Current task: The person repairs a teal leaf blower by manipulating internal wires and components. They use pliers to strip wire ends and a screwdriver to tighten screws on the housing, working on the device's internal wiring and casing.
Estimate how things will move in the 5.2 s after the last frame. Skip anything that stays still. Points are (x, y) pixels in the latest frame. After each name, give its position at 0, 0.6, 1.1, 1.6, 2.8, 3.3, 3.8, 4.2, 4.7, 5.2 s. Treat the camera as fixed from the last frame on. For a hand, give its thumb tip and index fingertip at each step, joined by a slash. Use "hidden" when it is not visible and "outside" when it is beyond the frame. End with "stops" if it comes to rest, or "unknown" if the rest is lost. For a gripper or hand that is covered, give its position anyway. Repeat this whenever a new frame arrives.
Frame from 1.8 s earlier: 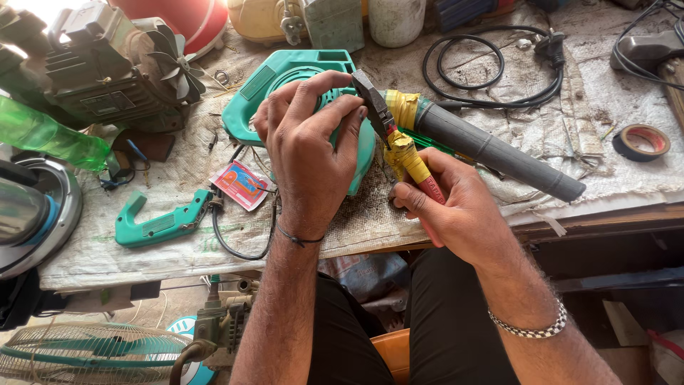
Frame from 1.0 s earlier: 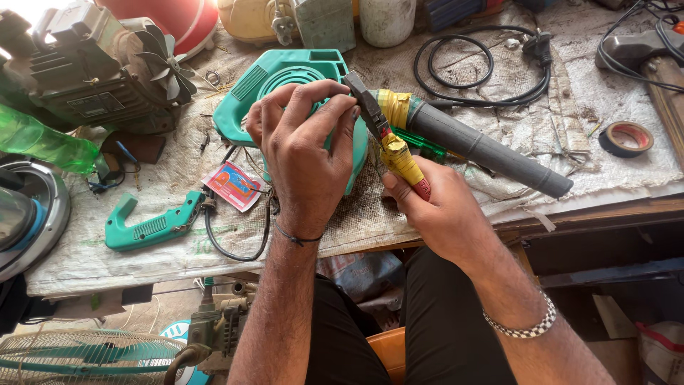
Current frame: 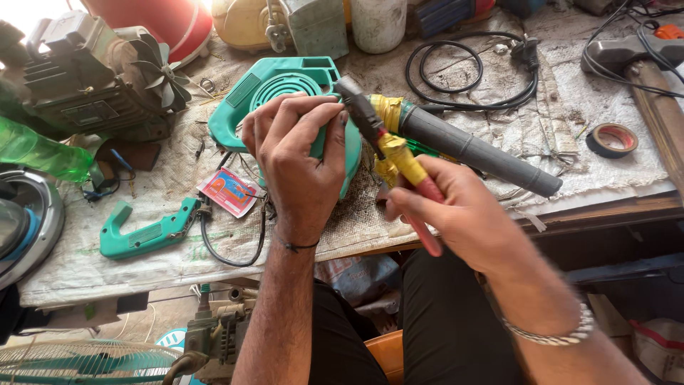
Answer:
pliers with red handles and yellow tape: (398, 153) (510, 104) (516, 107) stops
small thin wire piece: (341, 101) (356, 113) (368, 124) (368, 126) (359, 131) stops
left hand: (342, 115)/(339, 108) (353, 117)/(349, 116) (364, 128)/(357, 124) (362, 132)/(358, 126) (347, 137)/(353, 127) (348, 140)/(354, 132) (347, 141)/(352, 134) (346, 136)/(350, 132) (345, 135)/(349, 132) (351, 136)/(352, 132)
right hand: (389, 194)/(387, 191) (499, 117)/(519, 98) (376, 120)/(369, 120) (381, 128)/(375, 129) (364, 143)/(360, 125) (368, 132)/(362, 134) (367, 130)/(355, 140) (365, 136)/(363, 138) stops

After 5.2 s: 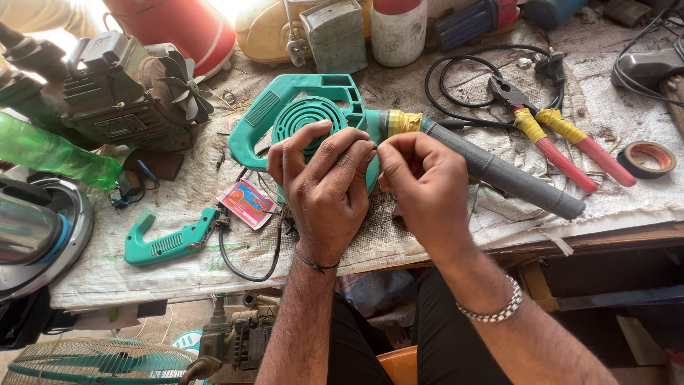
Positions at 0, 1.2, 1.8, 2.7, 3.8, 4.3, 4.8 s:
left hand: (368, 150)/(369, 146) (367, 144)/(365, 140) (361, 156)/(361, 134) (371, 153)/(365, 140) stops
right hand: (385, 149)/(380, 153) (426, 119)/(435, 111) (370, 147)/(370, 128) (378, 148)/(377, 143) (377, 148)/(376, 143) (378, 142)/(376, 144) (514, 145)/(548, 131)

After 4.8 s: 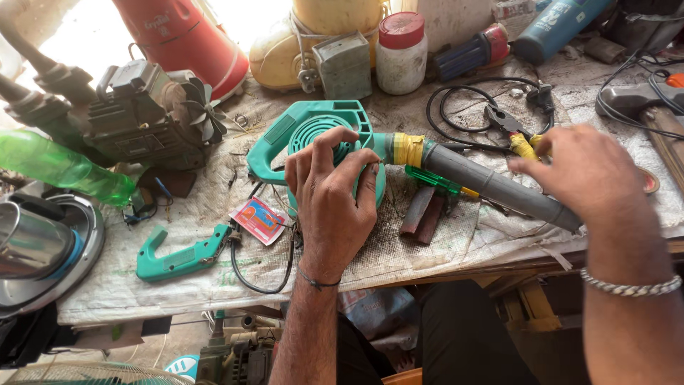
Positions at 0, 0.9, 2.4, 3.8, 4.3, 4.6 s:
pliers with red handles and yellow tape: (526, 147) (423, 191) (430, 199) (418, 191) stops
right hand: (510, 168)/(541, 155) (426, 232)/(427, 216) (426, 236)/(428, 232) (413, 226)/(414, 216) (414, 216)/(423, 185) (409, 208)/(419, 195)

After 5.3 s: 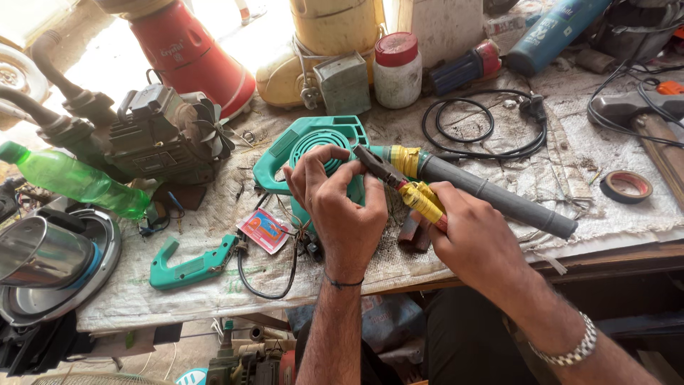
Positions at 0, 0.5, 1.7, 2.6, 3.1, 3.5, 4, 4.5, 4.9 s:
pliers with red handles and yellow tape: (417, 197) (488, 145) (512, 150) stops
left hand: (371, 178)/(366, 170) (375, 178)/(374, 172) (388, 181)/(380, 174) (381, 183)/(375, 171) stops
right hand: (426, 221)/(432, 194) (479, 185)/(492, 183) (397, 187)/(393, 172) (392, 174)/(388, 164) (391, 173)/(387, 165) (391, 181)/(388, 170) (385, 165)/(380, 162) (390, 181)/(384, 171) (389, 174)/(383, 170)

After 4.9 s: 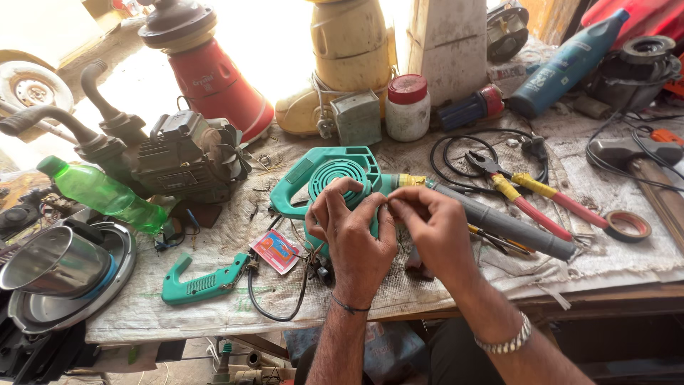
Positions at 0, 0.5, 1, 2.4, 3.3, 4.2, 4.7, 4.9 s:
small thin wire piece: (386, 199) (386, 199) (391, 200) (385, 202) (378, 200) (365, 199) (362, 202) (360, 207)
left hand: (388, 212)/(383, 200) (388, 213)/(383, 202) (389, 214)/(384, 201) (378, 215)/(383, 198) (373, 211)/(368, 174) (361, 205)/(345, 176) (358, 213)/(345, 182) (357, 217)/(346, 186)
right hand: (396, 202)/(391, 198) (394, 204)/(389, 198) (401, 206)/(396, 195) (392, 204)/(386, 200) (383, 207)/(384, 196) (371, 207)/(366, 197) (371, 211)/(367, 199) (372, 217)/(368, 207)

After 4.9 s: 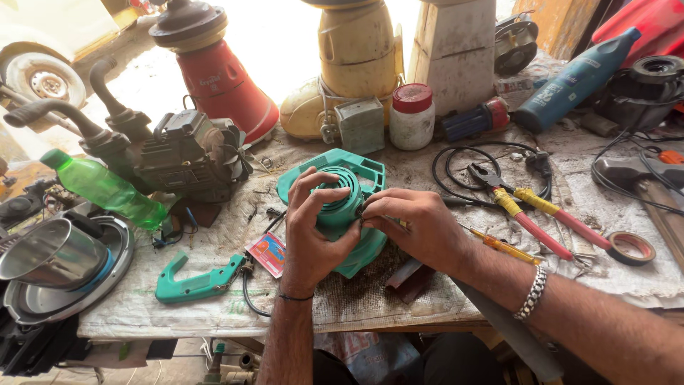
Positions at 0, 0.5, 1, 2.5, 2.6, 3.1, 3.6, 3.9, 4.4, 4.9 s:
yellow screwdriver: (507, 248) (507, 248) (507, 248) (507, 248) (507, 248) (507, 248) (507, 248) (512, 251) (518, 255) (479, 236)
left hand: (356, 224)/(345, 192) (361, 227)/(347, 194) (355, 227)/(348, 197) (342, 234)/(348, 200) (340, 235)/(348, 200) (344, 236)/(350, 202) (354, 233)/(350, 201) (355, 226)/(346, 198) (354, 226)/(344, 199) (363, 226)/(351, 202)
right hand: (371, 224)/(367, 214) (373, 223)/(370, 215) (374, 228)/(369, 216) (369, 226)/(363, 215) (370, 225)/(367, 214) (376, 226)/(368, 218) (370, 222)/(367, 212) (385, 228)/(377, 212) (529, 250)/(510, 236) (452, 245)/(449, 233)

